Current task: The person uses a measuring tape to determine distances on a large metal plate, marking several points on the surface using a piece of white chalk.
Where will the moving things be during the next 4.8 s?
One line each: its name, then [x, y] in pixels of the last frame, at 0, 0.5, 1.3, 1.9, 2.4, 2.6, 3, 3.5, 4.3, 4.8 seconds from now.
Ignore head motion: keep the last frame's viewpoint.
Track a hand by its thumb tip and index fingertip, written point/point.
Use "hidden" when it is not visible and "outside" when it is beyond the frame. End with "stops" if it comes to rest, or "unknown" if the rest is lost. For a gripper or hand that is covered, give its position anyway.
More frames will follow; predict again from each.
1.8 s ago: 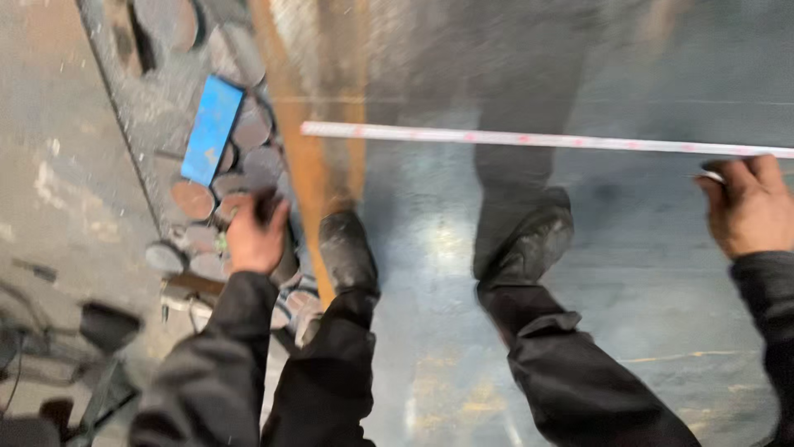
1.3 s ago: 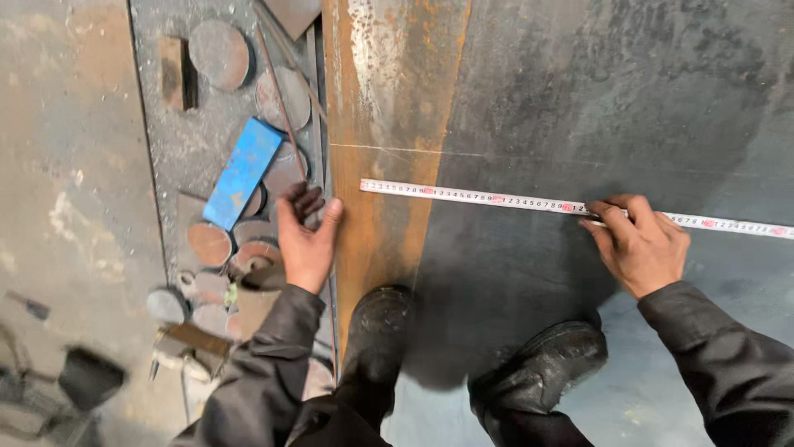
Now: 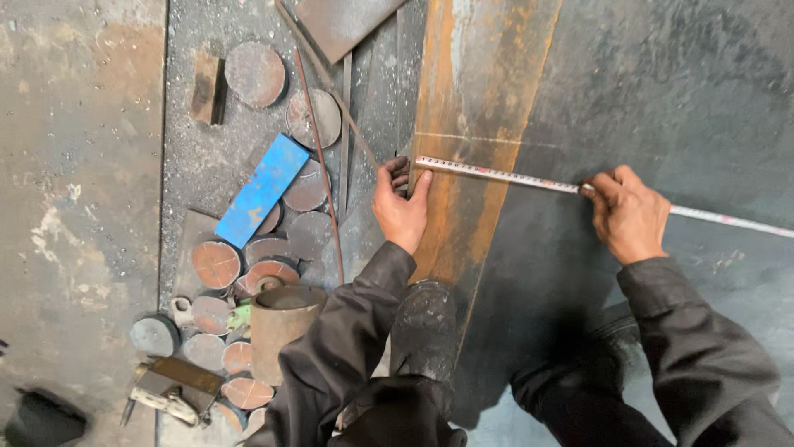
white measuring tape: [564, 187] [559, 177] [556, 169] stops
white chalk stick: [588, 187] [578, 178] [591, 175] [591, 176] [590, 176] [592, 177] [600, 174] [597, 174] stops
left hand: [428, 175]/[403, 164] [423, 162]/[408, 159] [425, 165]/[413, 160] [425, 165]/[412, 158] [424, 165]/[413, 160] [424, 165]/[414, 158] [424, 166]/[411, 158] [491, 224]/[481, 184] [524, 232]/[512, 175] [526, 236]/[510, 174]
right hand: [588, 189]/[591, 188] [580, 178]/[584, 178] [579, 172]/[581, 170] [580, 173]/[582, 172] [583, 175]/[582, 170] [583, 176]/[582, 170] [582, 174]/[600, 172] [581, 169]/[600, 178] [579, 170]/[596, 176] [564, 181]/[586, 177]

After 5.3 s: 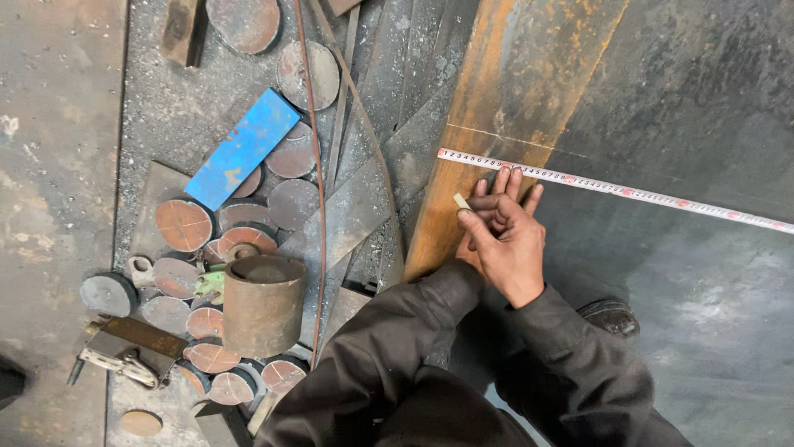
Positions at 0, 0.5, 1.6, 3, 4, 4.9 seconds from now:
white chalk stick: [464, 205] [493, 218] [465, 182] [461, 175] [464, 179] [460, 173]
right hand: [465, 214]/[473, 206] [501, 216]/[486, 203] [457, 180]/[467, 176] [454, 176]/[468, 173] [461, 177]/[461, 180] [456, 167]/[457, 169]

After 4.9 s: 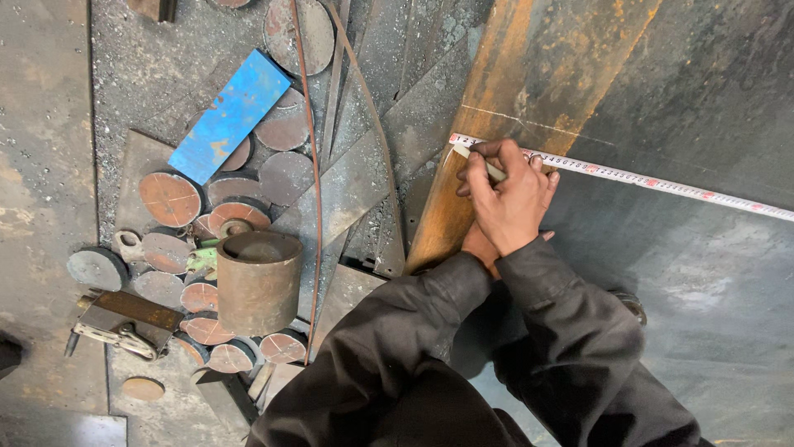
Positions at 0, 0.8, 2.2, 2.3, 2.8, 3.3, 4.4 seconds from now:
white measuring tape: [610, 173] [653, 194] [623, 176] [620, 177] stops
white chalk stick: [479, 163] [745, 322] [728, 174] [725, 172] [722, 166] [723, 168] [715, 174]
left hand: [554, 236]/[553, 183] [551, 221]/[557, 173] [459, 147]/[451, 132] [461, 147]/[452, 134] [463, 148]/[455, 134] stops
right hand: [475, 157]/[475, 158] [742, 345]/[729, 327] [679, 206]/[692, 198] [678, 203]/[690, 196] [680, 201]/[688, 202] stops

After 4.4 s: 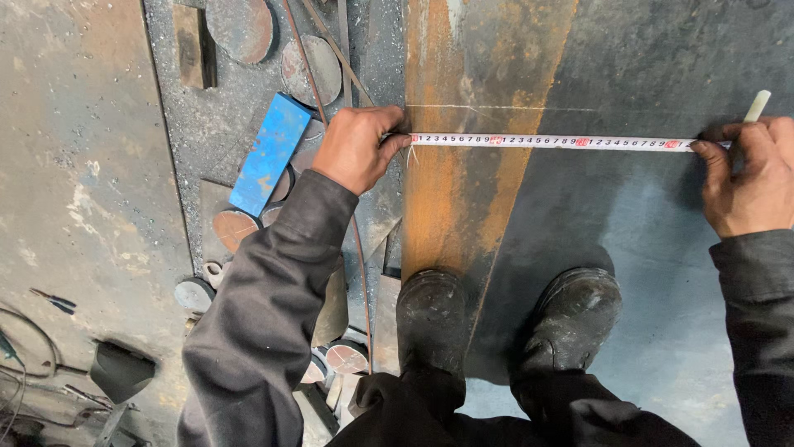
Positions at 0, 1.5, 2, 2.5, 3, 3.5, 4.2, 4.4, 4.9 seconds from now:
white measuring tape: [595, 143] [680, 149] [683, 143] [635, 145] [628, 145] [679, 142] [681, 148] stops
white chalk stick: [753, 113] [719, 251] [755, 135] [743, 147] [736, 232] [692, 217] [660, 186] [658, 180] [657, 177]
right hand: [708, 160]/[724, 155] [721, 239]/[704, 229] [718, 155]/[736, 137] [715, 168]/[725, 156] [766, 226]/[714, 217] [680, 202]/[677, 196] [648, 174]/[655, 180] [648, 166]/[651, 173] [648, 162]/[649, 169]

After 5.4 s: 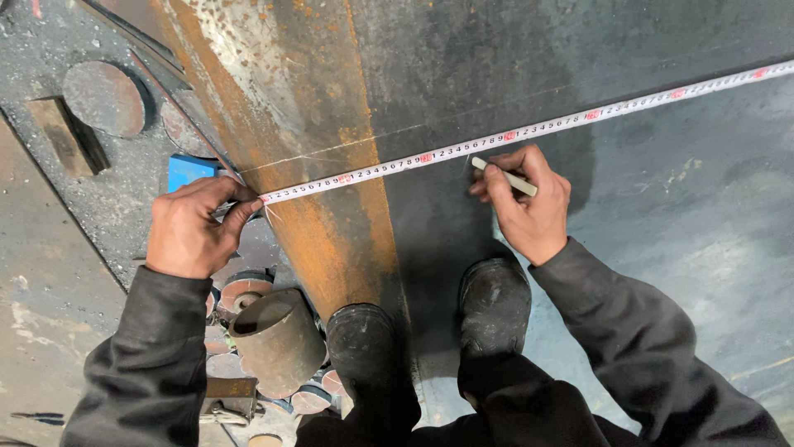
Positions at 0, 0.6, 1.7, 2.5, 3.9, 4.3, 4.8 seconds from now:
white measuring tape: [512, 135] [510, 135] [510, 135] [512, 136] [588, 117] [596, 115] [569, 136]
white chalk stick: [504, 176] [501, 170] [502, 167] [543, 195] outside outside outside
left hand: [257, 204]/[244, 195] [259, 203]/[243, 195] [259, 204]/[241, 196] [258, 202]/[244, 196] [453, 160]/[444, 147] [438, 176]/[432, 148] [447, 180]/[438, 157]
right hand: [490, 165]/[497, 170] [489, 158]/[495, 164] [490, 156]/[497, 163] [512, 198]/[520, 200] outside outside/[792, 176] [793, 221]/[783, 232]

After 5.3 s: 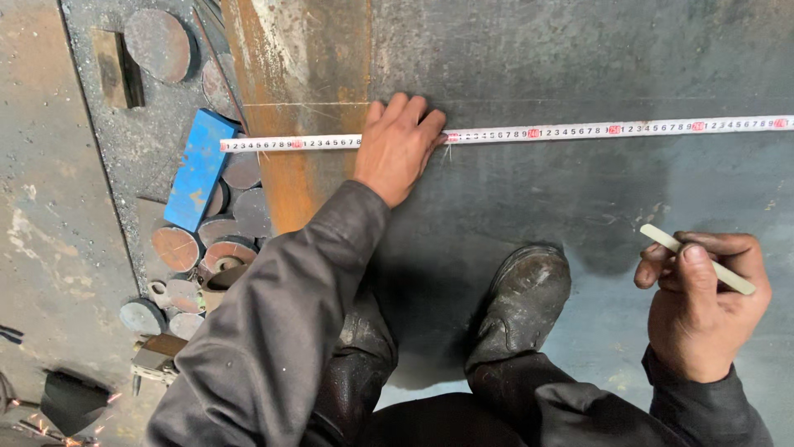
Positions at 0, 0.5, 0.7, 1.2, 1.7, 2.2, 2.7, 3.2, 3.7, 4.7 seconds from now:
white measuring tape: [509, 134] [504, 137] [505, 136] [511, 136] [524, 135] [512, 137] [514, 136] [570, 134] [601, 137] [549, 137]
white chalk stick: [697, 260] [679, 246] [679, 242] [721, 233] [773, 242] [750, 226] [750, 218] [742, 214] [708, 191] [573, 181]
right hand: [692, 249]/[684, 260] [670, 236]/[669, 247] [671, 230]/[671, 244] [711, 223]/[709, 233] [767, 239]/[756, 240] [764, 239]/[743, 233] [761, 239]/[742, 229] [738, 201]/[737, 207] [698, 177]/[698, 177] [563, 176]/[562, 165]

